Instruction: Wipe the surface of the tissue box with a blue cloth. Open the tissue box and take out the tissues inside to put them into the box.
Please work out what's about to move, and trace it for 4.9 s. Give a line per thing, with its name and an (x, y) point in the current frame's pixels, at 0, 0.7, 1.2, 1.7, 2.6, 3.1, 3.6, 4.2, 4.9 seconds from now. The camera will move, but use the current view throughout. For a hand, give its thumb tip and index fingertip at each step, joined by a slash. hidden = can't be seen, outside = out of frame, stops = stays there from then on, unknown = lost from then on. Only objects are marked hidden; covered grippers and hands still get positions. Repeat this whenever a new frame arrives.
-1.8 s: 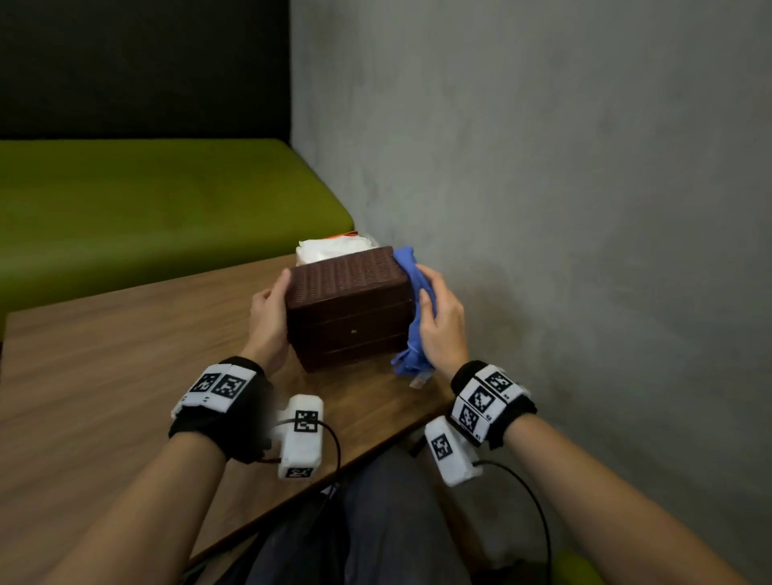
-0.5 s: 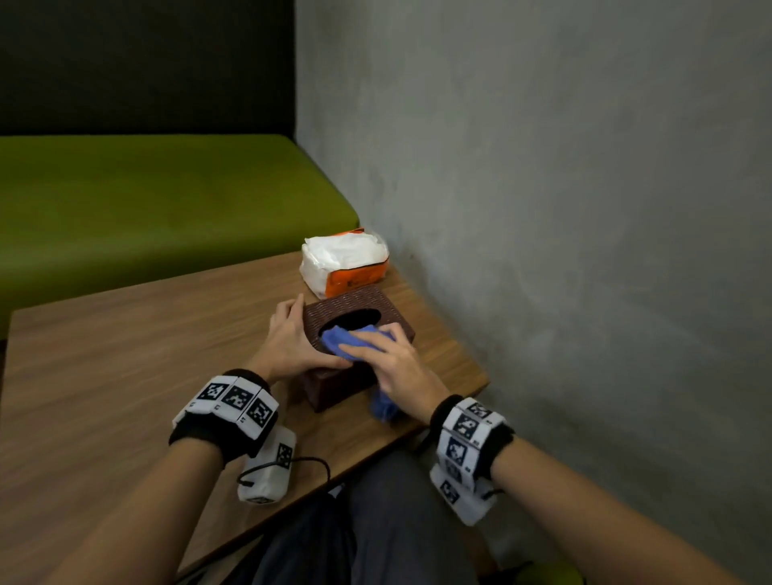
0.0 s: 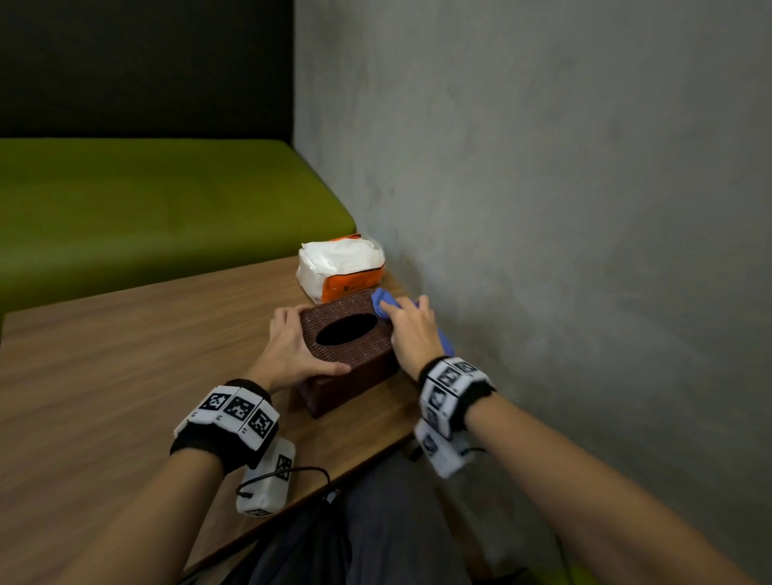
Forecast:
brown woven tissue box cover: (349, 349) (330, 357) (319, 357) (301, 366) (319, 363) (325, 351) (344, 328) (331, 340) (316, 358)
flat brown tissue box base: hidden hidden hidden hidden hidden (315, 411) (177, 454) stops
blue cloth: (392, 308) (414, 334) (387, 331) (425, 351) stops
left hand: (357, 373)/(314, 307) (324, 385)/(287, 312) (305, 385)/(273, 303) (296, 382)/(228, 307) (306, 440)/(245, 333) (303, 438)/(262, 346) (276, 374)/(239, 311) (272, 344)/(287, 317) (250, 327)/(248, 322)
right hand: (399, 327)/(382, 306) (419, 299)/(410, 285) (386, 350)/(382, 326) (363, 334)/(347, 309) (322, 399)/(327, 356) (333, 369)/(340, 337) (371, 323)/(369, 302) (389, 328)/(389, 314) (372, 329)/(372, 316)

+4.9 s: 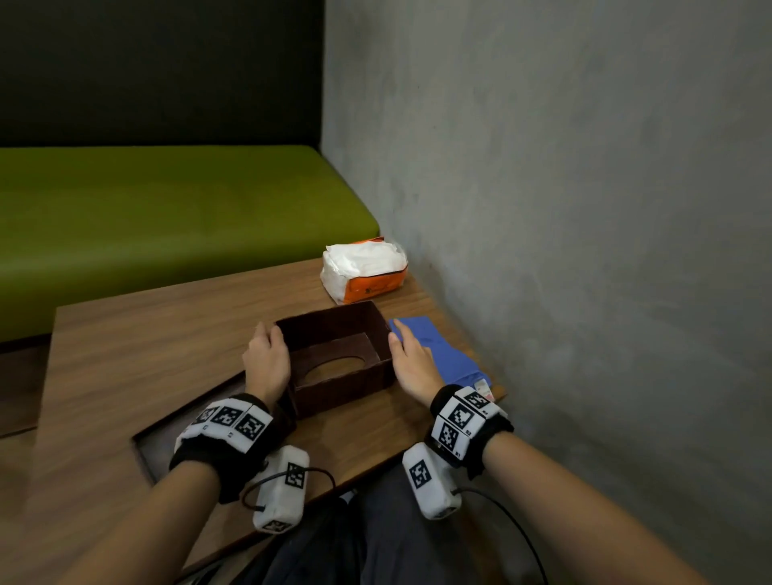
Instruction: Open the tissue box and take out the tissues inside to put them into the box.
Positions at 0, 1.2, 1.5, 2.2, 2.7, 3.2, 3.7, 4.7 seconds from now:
stack of white tissues: (364, 258) (363, 258) (361, 260) (362, 254) (364, 240) (347, 255) (332, 334) (352, 340)
left hand: (275, 325)/(273, 321) (347, 274)/(334, 256) (346, 272)/(332, 252) (346, 284)/(329, 251) (342, 278)/(325, 249) (267, 217)/(329, 235) (301, 314)/(291, 311) (328, 331)/(338, 319)
right hand: (392, 331)/(392, 318) (389, 249)/(398, 250) (375, 258)/(389, 253) (364, 258)/(383, 249) (367, 233)/(380, 221) (372, 239)/(374, 234) (366, 308)/(373, 302) (367, 314)/(365, 316)

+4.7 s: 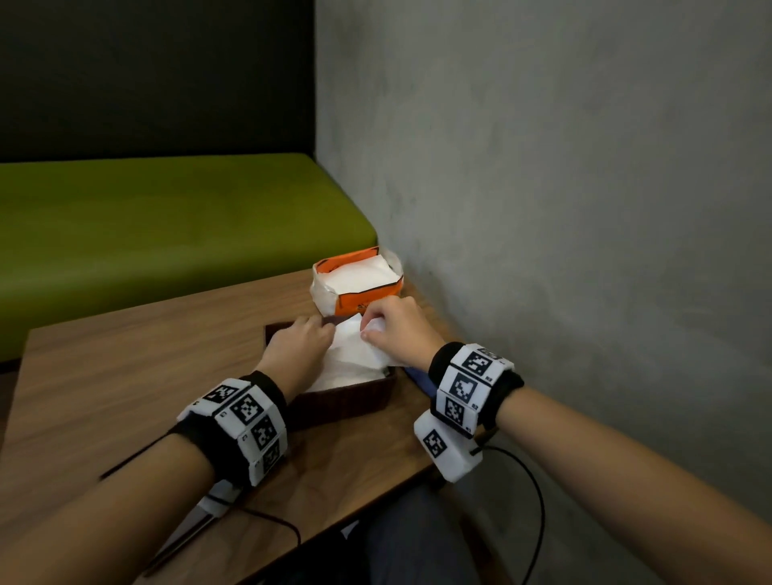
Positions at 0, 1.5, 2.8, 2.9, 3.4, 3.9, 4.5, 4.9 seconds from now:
left hand: (321, 348)/(331, 334) (323, 383)/(328, 379) (336, 376)/(338, 335) (352, 320)/(348, 300) (339, 292)/(340, 296) (337, 294)/(337, 297) (338, 291)/(341, 296) (335, 302)/(340, 314)
right hand: (363, 329)/(361, 331) (350, 367)/(340, 358) (363, 342)/(351, 330) (386, 300)/(377, 300) (368, 273)/(384, 276) (355, 295)/(383, 285) (359, 297)/(387, 283) (364, 269)/(379, 268)

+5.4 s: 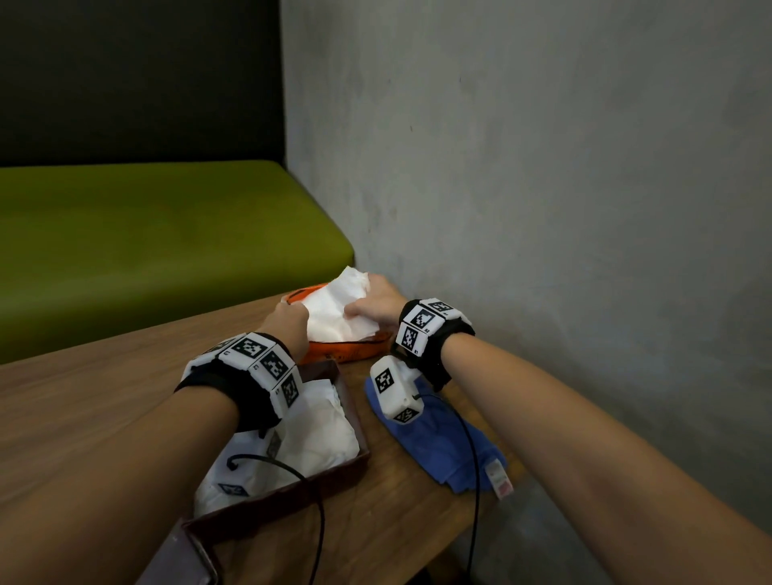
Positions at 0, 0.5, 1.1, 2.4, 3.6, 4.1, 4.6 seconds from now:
stack of white tissues: (340, 309) (341, 275) (272, 368) (291, 425) (279, 420) stops
orange and clear tissue wrapper: (339, 337) (334, 340) (262, 411) stops
left hand: (296, 334)/(299, 344) (298, 325)/(295, 333) (241, 349)/(249, 340) (294, 408)/(291, 377) (354, 433)/(358, 390) (343, 431)/(353, 391) (354, 442)/(359, 428)
right hand: (337, 315)/(353, 291) (354, 262)/(363, 242) (316, 325)/(327, 329) (323, 420)/(311, 401) (365, 395)/(357, 376) (359, 397)/(352, 383) (357, 402)/(351, 393)

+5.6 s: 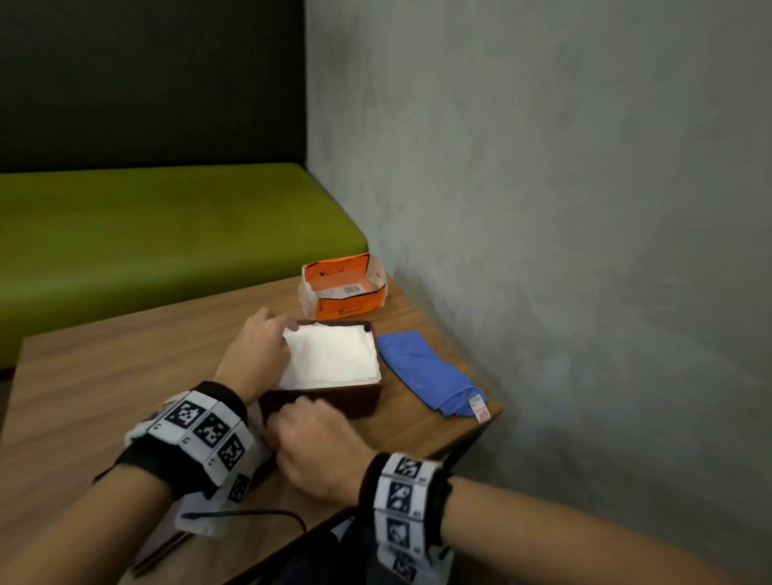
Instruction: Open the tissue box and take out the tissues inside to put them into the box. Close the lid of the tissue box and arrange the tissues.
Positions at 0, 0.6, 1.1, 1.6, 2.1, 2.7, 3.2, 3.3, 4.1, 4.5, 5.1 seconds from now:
brown woven tissue box cover: (324, 380) (324, 380) (324, 380) (324, 380) (324, 380) (324, 380) (324, 380) (324, 380) (311, 346) (314, 355) (316, 368)
flat brown tissue box base: (181, 513) (198, 505) (340, 348) (329, 354) (324, 348) (320, 347) (317, 347) (318, 351) hidden hidden hidden
stack of white tissues: (328, 356) (328, 356) hidden hidden hidden hidden hidden hidden hidden (319, 322) (319, 342)
left hand: (275, 338)/(294, 325) (278, 333)/(295, 328) (315, 297)/(306, 290) (297, 315)/(284, 298) (276, 320)/(271, 321) (268, 328)/(263, 323) (263, 327)/(265, 330) (266, 330)/(259, 323) (250, 290)/(258, 313) (300, 371)/(276, 330) (297, 345)/(299, 336)
right hand: (286, 444)/(283, 424) (256, 467)/(259, 442) (368, 292)/(365, 311) (357, 330)/(372, 317) (357, 318)/(372, 317) (353, 315)/(374, 320) (362, 317)/(370, 322) (361, 322)/(370, 314) (375, 287)/(376, 304) (352, 352)/(367, 331) (341, 337)/(339, 325)

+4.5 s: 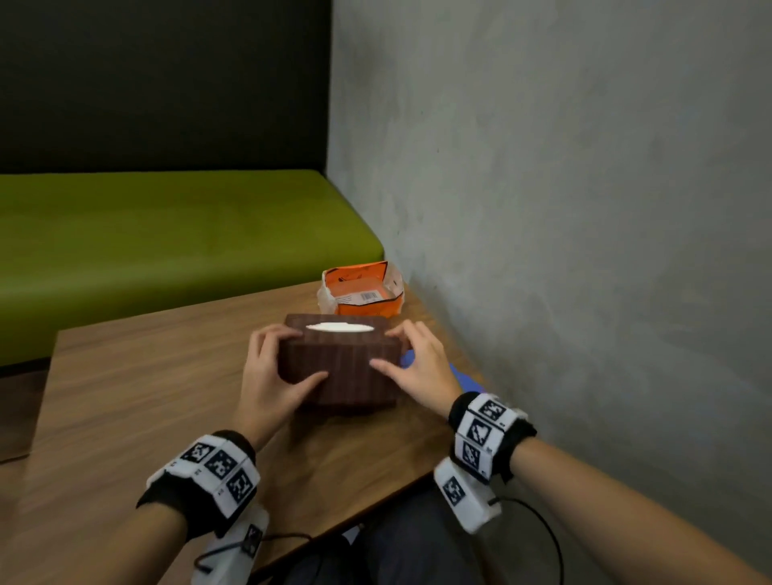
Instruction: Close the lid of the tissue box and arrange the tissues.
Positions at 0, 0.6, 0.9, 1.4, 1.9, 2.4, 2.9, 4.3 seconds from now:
brown woven tissue box cover: (341, 359) (340, 372) (341, 381) stops
stack of white tissues: (340, 327) (339, 347) (337, 350) (339, 355) (340, 355) (338, 356) (338, 354) (343, 346)
left hand: (321, 374)/(300, 333) (319, 349)/(320, 340) (326, 355)/(319, 352) (321, 351)/(319, 354) (339, 357)/(331, 347) (331, 350)/(333, 348) (329, 346)/(327, 332) (334, 348)/(329, 337)
right hand: (372, 357)/(387, 338) (361, 342)/(359, 330) (338, 348)/(343, 339) (340, 356)/(339, 349) (342, 354)/(350, 348) (344, 352)/(345, 344) (345, 337)/(346, 335) (352, 346)/(360, 336)

